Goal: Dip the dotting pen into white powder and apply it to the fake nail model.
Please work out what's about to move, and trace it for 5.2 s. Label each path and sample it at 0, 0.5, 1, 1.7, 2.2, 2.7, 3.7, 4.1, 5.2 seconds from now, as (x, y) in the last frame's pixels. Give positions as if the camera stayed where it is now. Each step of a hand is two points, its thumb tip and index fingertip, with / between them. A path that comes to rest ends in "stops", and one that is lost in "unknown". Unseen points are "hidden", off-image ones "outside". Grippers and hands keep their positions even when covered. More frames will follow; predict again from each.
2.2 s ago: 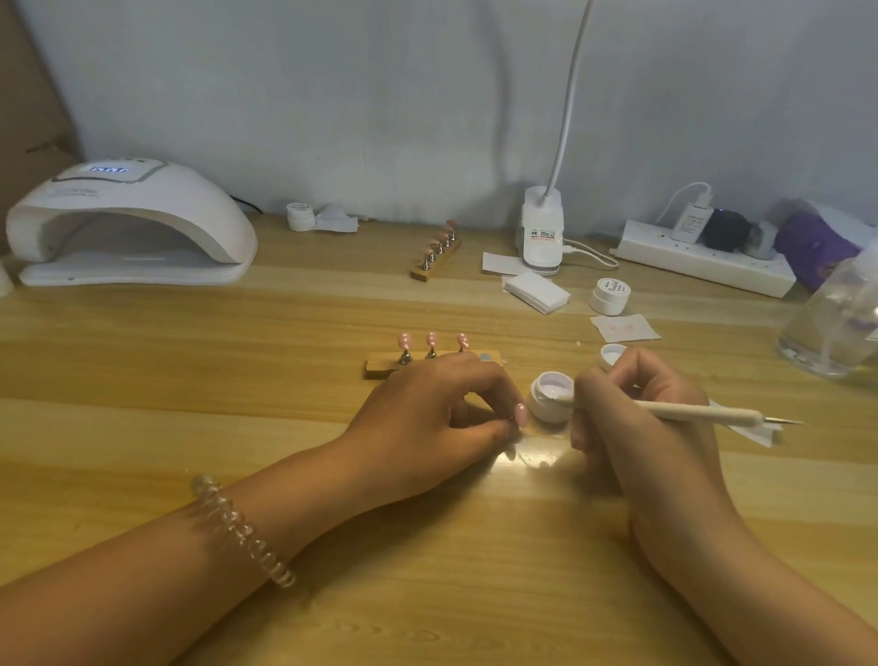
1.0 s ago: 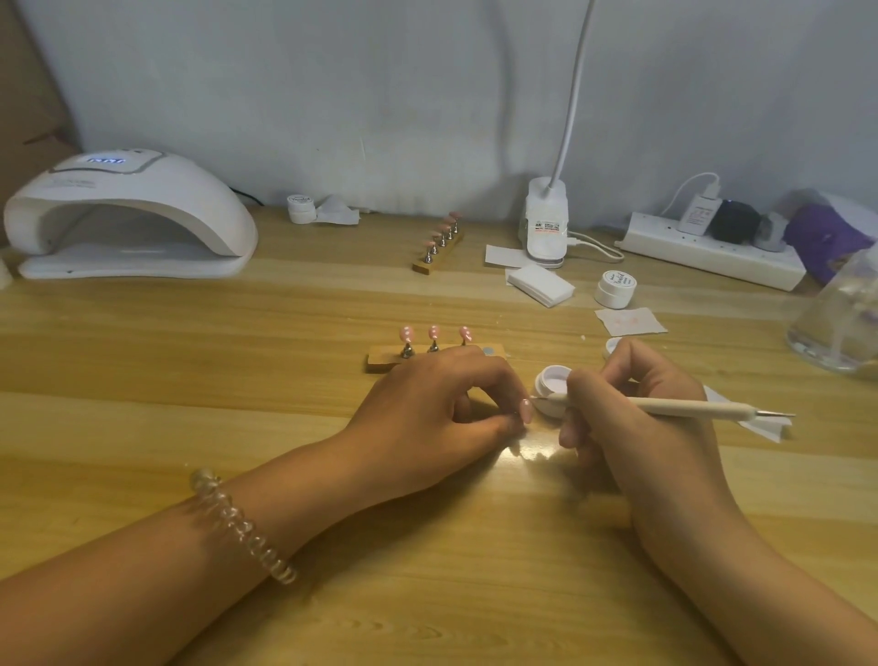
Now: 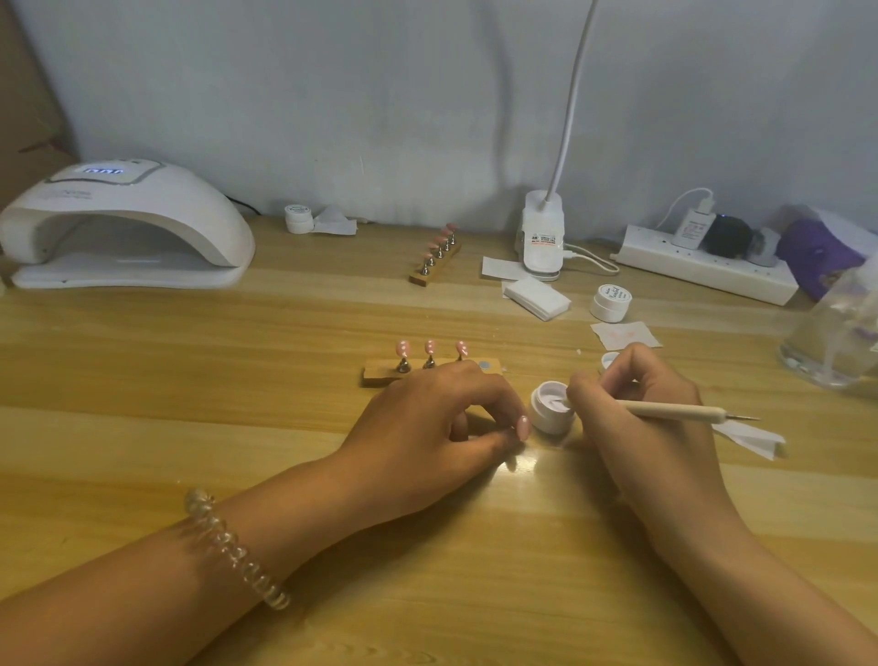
white dotting pen: (656, 409) (690, 410) (654, 433) (653, 431) (650, 431) (651, 431) (690, 405) (663, 405) (686, 415)
right hand: (572, 377)/(605, 406) (598, 349)/(623, 386) (552, 401)/(597, 435) (554, 404)/(591, 433) (552, 403)/(591, 434) (554, 404)/(591, 434) (601, 376)/(636, 399) (576, 370)/(612, 400) (595, 369)/(627, 399)

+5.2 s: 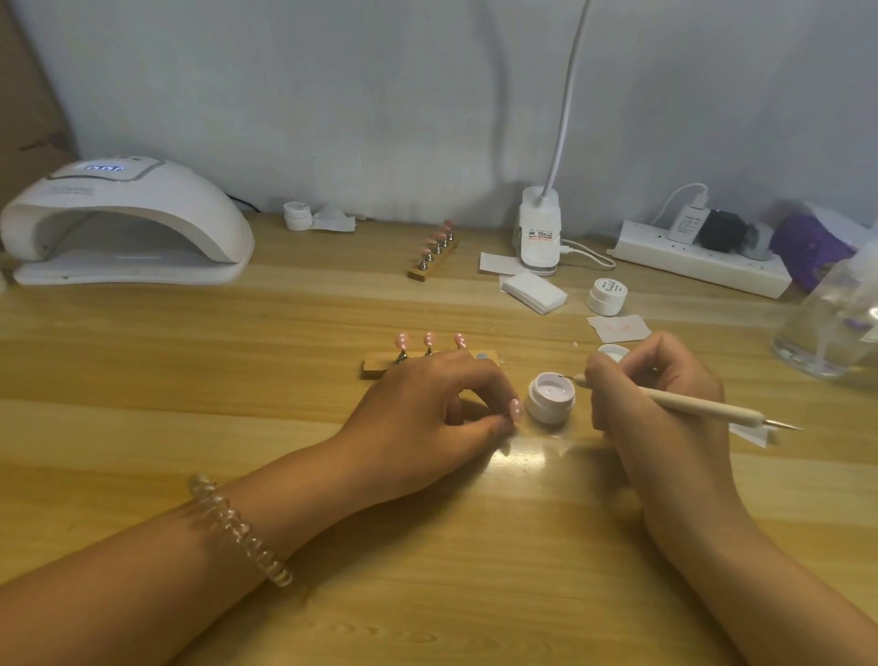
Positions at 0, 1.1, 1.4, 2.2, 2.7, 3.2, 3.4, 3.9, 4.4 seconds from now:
white dotting pen: (679, 402) (647, 417) stops
right hand: (590, 359)/(622, 387) (545, 391)/(585, 419) (543, 390)/(582, 421) (548, 394)/(583, 419) (546, 397)/(579, 420) (554, 396)/(580, 418) (545, 390)/(578, 415) (549, 386)/(581, 410) (550, 394)/(585, 416)

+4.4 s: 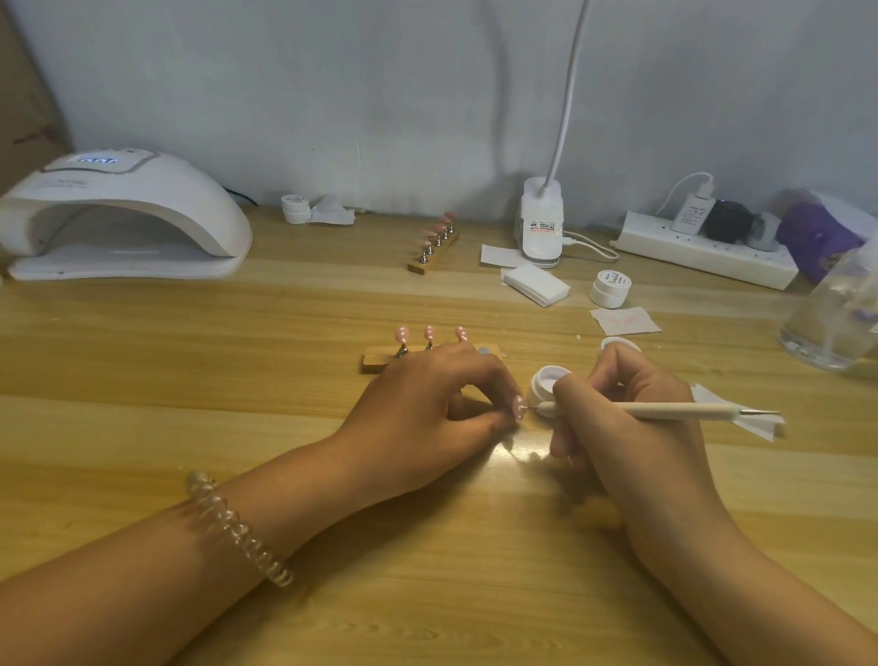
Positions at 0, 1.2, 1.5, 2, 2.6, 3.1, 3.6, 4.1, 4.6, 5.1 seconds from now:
white dotting pen: (650, 411) (682, 405) (607, 413) (599, 396) (547, 324) (627, 292) (673, 362) (658, 388) (659, 382) (644, 406)
pink fake nail on metal peg: (517, 411) (518, 406) (507, 366) (526, 368) (509, 331) (490, 334) stops
small white powder jar: (547, 387) (547, 387) (547, 387) (547, 387) (547, 387) (547, 387) (560, 392) (569, 393) stops
white jar lid: (619, 345) (619, 345) (619, 345) (619, 345) (619, 345) (619, 345) (625, 355) (595, 377) (590, 383) (584, 391)
left hand: (509, 421)/(519, 416) (508, 419)/(517, 411) (514, 384)/(513, 378) (508, 381)/(530, 365) (406, 347)/(376, 292) (404, 359)/(393, 309) (579, 409)/(549, 371) (584, 422)/(571, 380) (588, 421)/(568, 386) (585, 427)/(572, 390)
right hand: (553, 388)/(590, 410) (620, 318)/(626, 341) (549, 373)/(553, 351) (515, 389)/(559, 345) (503, 344)/(529, 308) (582, 309)/(605, 279) (603, 362)/(647, 332) (584, 413)/(617, 348) (597, 412)/(608, 366) (586, 419)/(587, 374)

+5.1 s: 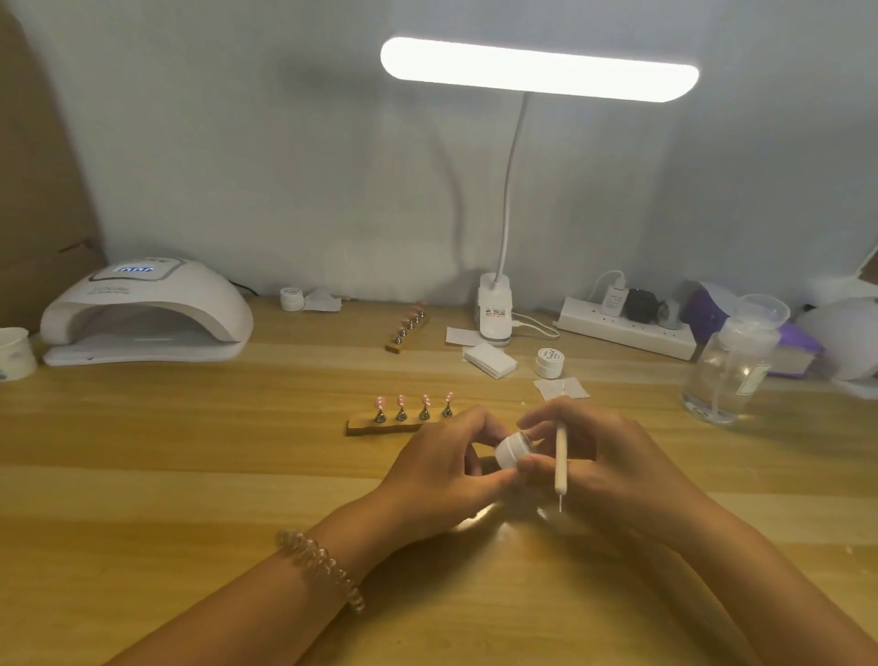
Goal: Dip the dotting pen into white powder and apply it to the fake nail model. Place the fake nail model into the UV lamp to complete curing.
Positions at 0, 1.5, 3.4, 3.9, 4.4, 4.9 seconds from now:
white dotting pen: (561, 456) (581, 389) (553, 416) stops
small white powder jar: (509, 453) (544, 404) stops
white jar lid: (520, 446) (546, 392) stops
wooden holder with pink dotted nails: (402, 424) (402, 424) hidden hidden outside outside
left hand: (521, 475)/(510, 446) (389, 439)/(376, 378) (872, 444)/(864, 440) (868, 445)/(857, 452) (876, 458)/(862, 461) outside/(864, 456)
right hand: (518, 467)/(518, 432) (552, 362)/(565, 357) unknown

